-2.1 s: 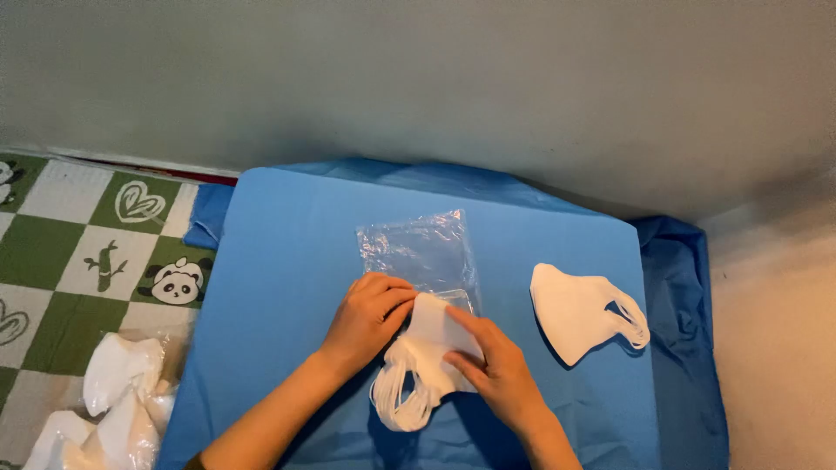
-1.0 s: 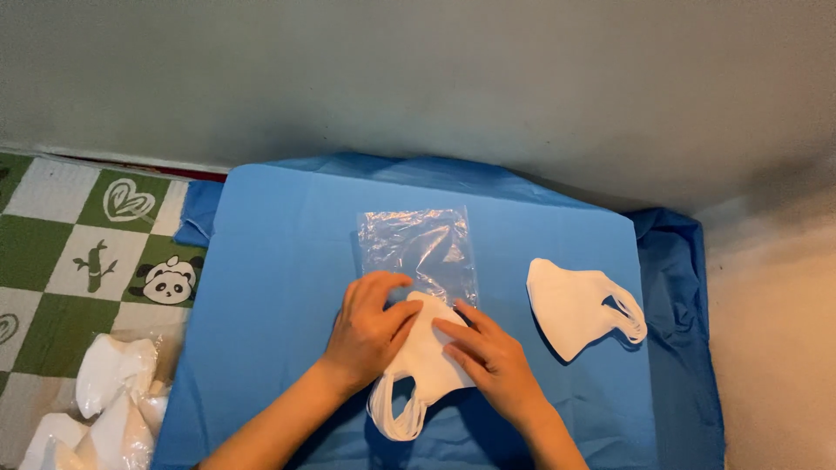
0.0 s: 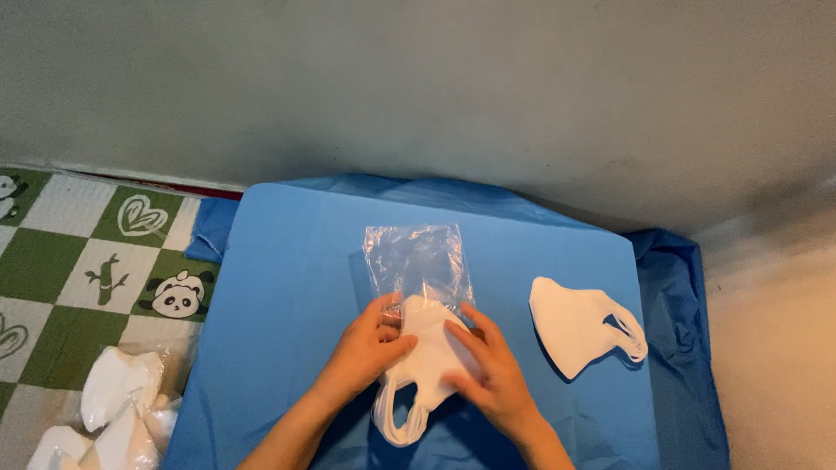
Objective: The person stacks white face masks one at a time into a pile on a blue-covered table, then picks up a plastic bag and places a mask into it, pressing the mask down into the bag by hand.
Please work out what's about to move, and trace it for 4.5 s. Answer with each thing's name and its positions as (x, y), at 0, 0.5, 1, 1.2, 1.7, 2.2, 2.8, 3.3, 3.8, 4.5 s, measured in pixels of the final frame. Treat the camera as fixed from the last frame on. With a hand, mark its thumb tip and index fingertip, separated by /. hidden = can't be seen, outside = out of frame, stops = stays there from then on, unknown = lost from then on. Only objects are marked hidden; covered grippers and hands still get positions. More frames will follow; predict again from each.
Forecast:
clear plastic bag: (417, 275) (412, 278) (411, 275) (410, 275) (411, 274) (400, 271) (398, 276) (394, 272) (395, 273) (393, 289)
small stack of white face masks: (425, 355) (418, 345) (415, 336) (420, 328) (420, 316) (417, 308) (415, 293) (408, 282) (406, 273) (398, 274)
left hand: (409, 343)/(397, 298) (404, 334)/(395, 300) (380, 325)/(390, 309) (380, 334)/(386, 306) (379, 337)/(385, 308) (385, 349)/(389, 310) (389, 353)/(396, 317) (386, 358)/(401, 321) (390, 359)/(403, 333) (362, 359)/(349, 315)
right hand: (440, 376)/(446, 328) (448, 353)/(433, 320) (452, 336)/(423, 309) (437, 331)/(408, 305) (443, 329)/(399, 295) (428, 319)/(392, 287) (410, 307)/(385, 268) (412, 307)/(384, 258) (412, 300)/(388, 247) (426, 341)/(401, 308)

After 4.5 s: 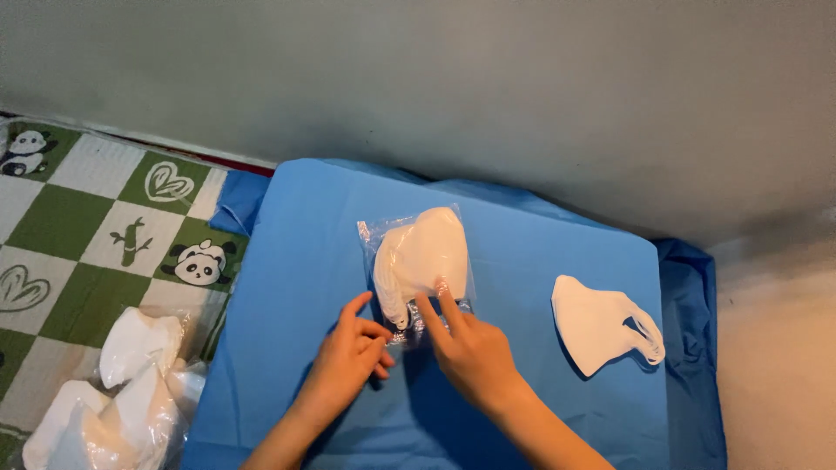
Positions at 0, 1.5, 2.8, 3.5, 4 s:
clear plastic bag: (417, 275) (429, 296) (428, 290) (425, 286) (423, 284)
small stack of white face masks: (422, 261) (432, 281) (430, 286) stops
left hand: (378, 342)/(366, 298) (402, 338)/(417, 315) (395, 334)/(391, 335) (392, 320)/(380, 316) (397, 322)/(382, 294)
right hand: (444, 329)/(424, 294) (462, 390)/(456, 351) (472, 326)/(467, 324) (464, 318)/(466, 319) (463, 314)/(466, 316)

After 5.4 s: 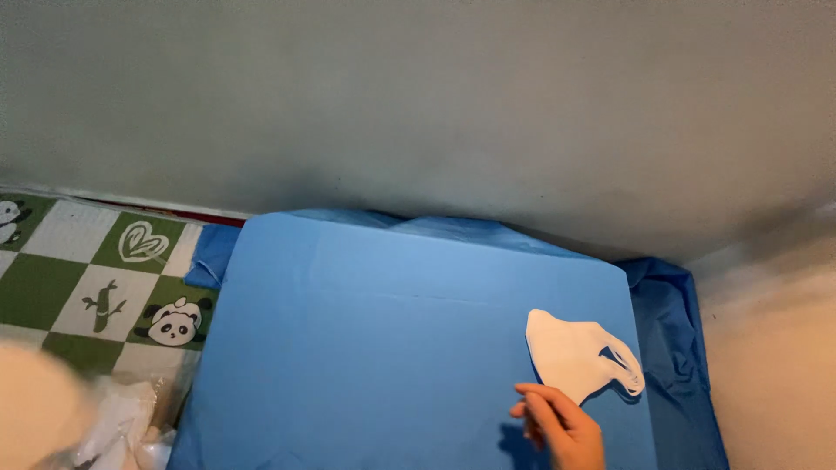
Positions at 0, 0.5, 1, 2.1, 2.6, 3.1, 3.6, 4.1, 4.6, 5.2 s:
clear plastic bag: (35, 407) hidden hidden hidden hidden hidden hidden hidden hidden (125, 459)
small stack of white face masks: (33, 407) hidden hidden hidden hidden hidden hidden hidden hidden (125, 461)
thick stack of white face masks: hidden hidden hidden outside outside outside outside (566, 354) (559, 354) (583, 371)
right hand: (532, 399)/(518, 393) (598, 425)/(590, 413) outside outside/(588, 444) outside/(586, 460) outside outside (591, 358)/(577, 300) (581, 365)/(578, 312) (543, 403)/(584, 370)

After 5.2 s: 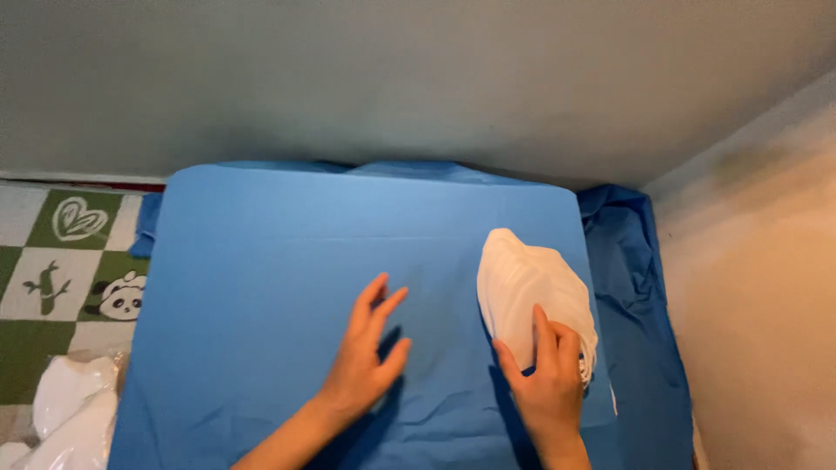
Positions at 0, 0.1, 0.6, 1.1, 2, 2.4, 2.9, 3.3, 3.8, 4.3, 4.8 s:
white face mask: (538, 320) (538, 320) (542, 324) (538, 330) (378, 305) stops
left hand: (405, 346)/(406, 293) (371, 335)/(371, 288) (345, 328)/(347, 294) (346, 331)/(350, 301) (320, 305)/(323, 284) (321, 310)/(321, 292) (318, 310)/(323, 302) (320, 312)/(325, 300) (323, 311)/(324, 303) (325, 311)/(324, 295) (325, 311)/(325, 296)
right hand: (500, 346)/(537, 309) (501, 348)/(540, 311) (509, 355)/(542, 321) (561, 367)/(565, 349) (416, 322)/(412, 292) (420, 322)/(414, 293) (424, 327)/(417, 298) (464, 345)/(466, 311) (510, 349)/(538, 321) (535, 367)/(545, 332) (530, 368)/(552, 328)

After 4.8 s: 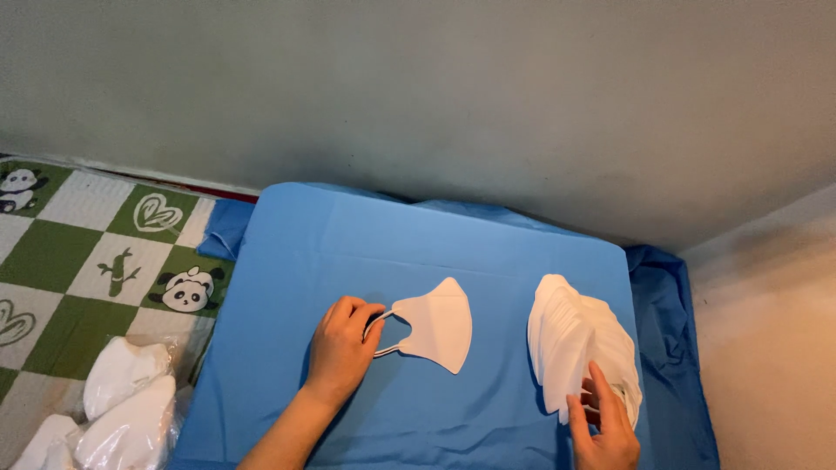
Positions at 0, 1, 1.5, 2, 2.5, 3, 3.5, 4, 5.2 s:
white face mask: (570, 366) (574, 366) (551, 377) (448, 323) (440, 326) (441, 328) (440, 326) (440, 326) hidden
white face mask: hidden hidden hidden (590, 367) (590, 367) (590, 367) (587, 365) (578, 366) (447, 321)
left hand: (379, 323)/(380, 309) (380, 325)/(380, 307) (413, 346)/(405, 278) (388, 321)/(392, 298) (379, 327)/(383, 310) (382, 334)/(383, 310) (384, 331)/(382, 307) (384, 329)/(383, 306) (389, 323)/(393, 303)
right hand: (566, 409)/(591, 372) (576, 404)/(582, 379) (590, 432)/(599, 388) (477, 341)/(488, 306) (468, 342)/(476, 311) (498, 370)/(519, 331) (547, 399)/(580, 365) (583, 404)/(590, 377) (478, 345)/(483, 313)

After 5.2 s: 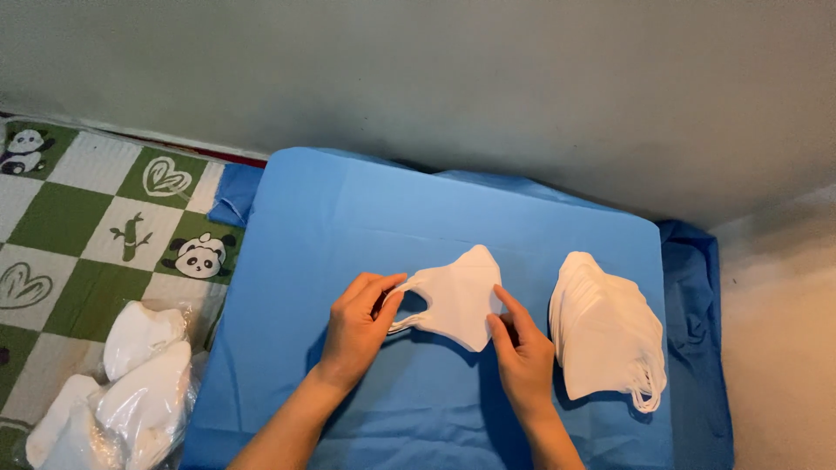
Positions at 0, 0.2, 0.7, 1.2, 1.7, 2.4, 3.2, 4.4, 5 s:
white face mask: (609, 346) (609, 346) (609, 346) (609, 346) (607, 346) (485, 364) (459, 305) stops
white face mask: hidden hidden hidden hidden hidden (608, 347) (608, 347) (608, 347) (587, 351)
left hand: (401, 298)/(405, 278) (399, 300)/(404, 279) (393, 302)/(400, 286) (398, 306)/(397, 281) (393, 304)/(392, 279) (438, 365)/(446, 308) (401, 304)/(409, 285) (405, 306)/(402, 280) (405, 307)/(409, 284)
right hand: (490, 322)/(497, 290) (486, 322)/(492, 292) (485, 322)/(486, 297) (568, 380)/(604, 348) (570, 385)/(598, 350) (515, 405)/(525, 360) (485, 332)/(488, 305) (556, 375)/(608, 345) (595, 385)/(606, 367)

